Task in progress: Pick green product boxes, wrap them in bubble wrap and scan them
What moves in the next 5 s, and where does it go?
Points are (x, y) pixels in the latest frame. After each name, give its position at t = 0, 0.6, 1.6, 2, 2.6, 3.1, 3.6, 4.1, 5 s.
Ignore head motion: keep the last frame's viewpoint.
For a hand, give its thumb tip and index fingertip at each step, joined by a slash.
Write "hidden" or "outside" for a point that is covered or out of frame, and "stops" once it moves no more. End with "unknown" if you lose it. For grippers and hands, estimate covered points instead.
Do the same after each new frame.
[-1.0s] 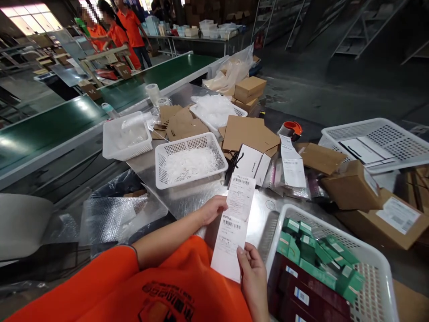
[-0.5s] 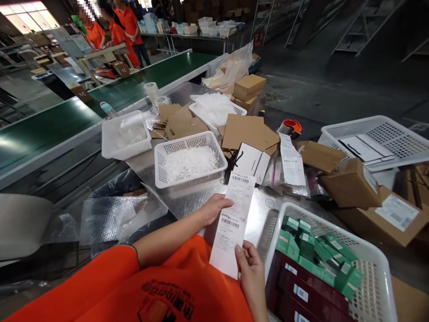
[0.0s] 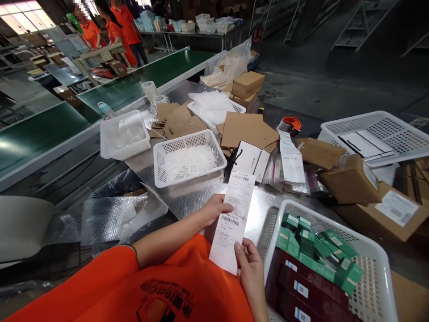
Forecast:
white shipping label strip: (232, 222) (234, 222) (246, 219) (252, 218) (259, 222) stops
green product box: hidden hidden hidden hidden hidden hidden (351, 267) (231, 246) (234, 232)
green product box: hidden hidden hidden hidden hidden hidden hidden (305, 243) (262, 244)
left hand: (235, 211)/(236, 208) (233, 219)/(240, 206) (217, 220)/(219, 213) (230, 252)/(244, 244) (223, 254)/(236, 252) (217, 241)/(225, 244) (234, 245)/(239, 240) (237, 232)/(236, 241) (241, 221)/(239, 212)
right hand: (236, 241)/(235, 241) (238, 240)/(237, 239) (239, 241)/(240, 246) (245, 242)/(250, 240) (285, 269)/(293, 261) (338, 264)/(357, 271) (335, 257)/(340, 259) (296, 240)/(300, 230) (270, 235)/(269, 226)

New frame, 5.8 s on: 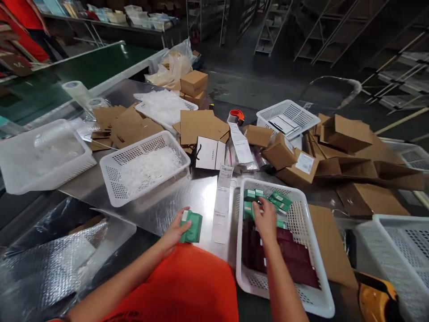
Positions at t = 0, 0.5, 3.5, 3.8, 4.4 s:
left hand: (193, 219)/(189, 209) (187, 217)/(179, 210) (189, 222)/(181, 216) (189, 222)/(180, 217) (196, 216)/(190, 209)
right hand: (253, 203)/(255, 199) (280, 204)/(279, 196) (274, 202)/(277, 195) (269, 201)/(273, 196) (258, 199)/(263, 193)

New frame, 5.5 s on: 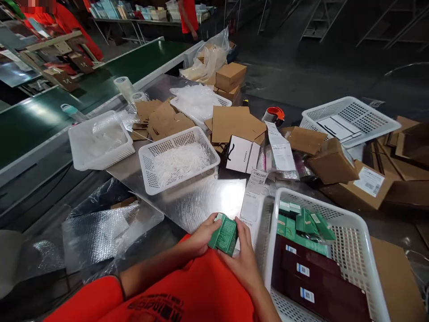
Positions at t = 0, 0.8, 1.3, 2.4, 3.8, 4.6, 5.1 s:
green product box: (217, 231) (215, 225) (215, 230) (217, 220) (209, 213) (214, 220) (214, 220)
green product box: (227, 235) (224, 228) (226, 229) (222, 215) (214, 209) (219, 215) (219, 214)
left hand: (223, 218)/(224, 217) (225, 221)/(215, 207) (223, 221)/(216, 213) (216, 218)/(218, 205) (203, 215)/(206, 208) (209, 211)/(218, 209) (208, 212)/(218, 209)
right hand: (221, 245)/(234, 218) (217, 235)/(228, 228) (221, 239)/(233, 229) (220, 224)/(224, 214) (214, 221)/(213, 214) (311, 224)/(308, 221) (323, 243)/(315, 237)

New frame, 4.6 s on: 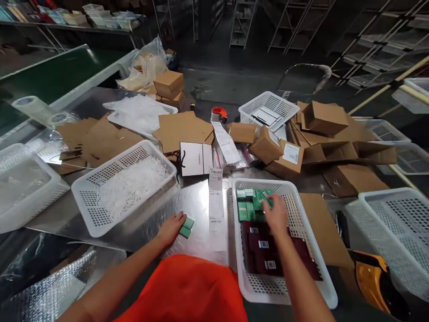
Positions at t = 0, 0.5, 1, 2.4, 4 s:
green product box: (184, 231) (185, 231) (184, 230) (184, 225) (183, 219)
green product box: (188, 224) (189, 223) (187, 222) (187, 218) (184, 214)
small dark box with red mark: hidden hidden (254, 217) (183, 229) (178, 226)
left hand: (177, 225)/(187, 218) (177, 225)/(187, 218) (179, 227)/(188, 218) (177, 226)/(188, 214) (126, 210)/(132, 207)
right hand: (261, 201)/(259, 199) (275, 212)/(269, 210) (248, 220)/(250, 216) (188, 231)/(186, 225) (182, 234)/(193, 223)

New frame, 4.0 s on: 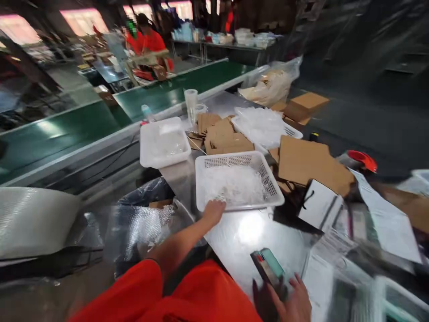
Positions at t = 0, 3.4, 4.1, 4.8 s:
green product box: (270, 264) (270, 264) (270, 264) (265, 257)
small dark box with red mark: (262, 267) (262, 267) (262, 267) (257, 259)
bubble wrap strip: hidden (177, 158) (198, 206) (180, 204)
left hand: (220, 209)/(223, 208) (164, 171)/(170, 180) (229, 235)/(238, 228) (215, 237)/(215, 243)

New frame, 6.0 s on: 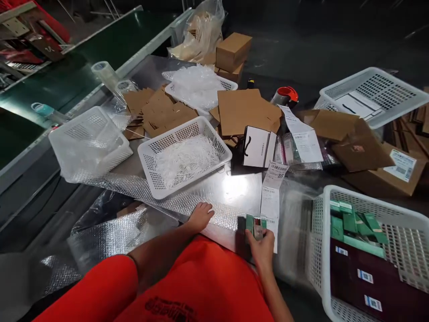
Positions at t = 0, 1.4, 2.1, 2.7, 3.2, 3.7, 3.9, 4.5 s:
green product box: (257, 226) (230, 216) (232, 218) (232, 219) (233, 219) (233, 214) (233, 213) (230, 210)
green product box: (263, 225) (235, 216) (236, 219) (236, 220) (237, 220) (238, 215) (237, 214) (234, 210)
small dark box with red mark: (255, 228) (226, 216) (225, 216) (226, 217) (226, 216) (227, 213) (227, 213) (224, 210)
bubble wrap strip: (168, 202) (161, 199) (155, 194) (155, 194) (164, 198) (174, 202) stops
left hand: (211, 215)/(215, 212) (218, 216)/(222, 212) (226, 215)/(225, 208) (227, 215)/(228, 201) (227, 214)/(224, 204) (193, 211)/(200, 208) (195, 212)/(203, 208) (206, 214)/(213, 208)
right hand: (249, 228)/(260, 232) (233, 215)/(239, 219) (232, 219)/(236, 217) (236, 221)/(239, 216) (244, 220)/(245, 218) (223, 216)/(234, 216) (226, 217)/(235, 219) (224, 214)/(233, 215)

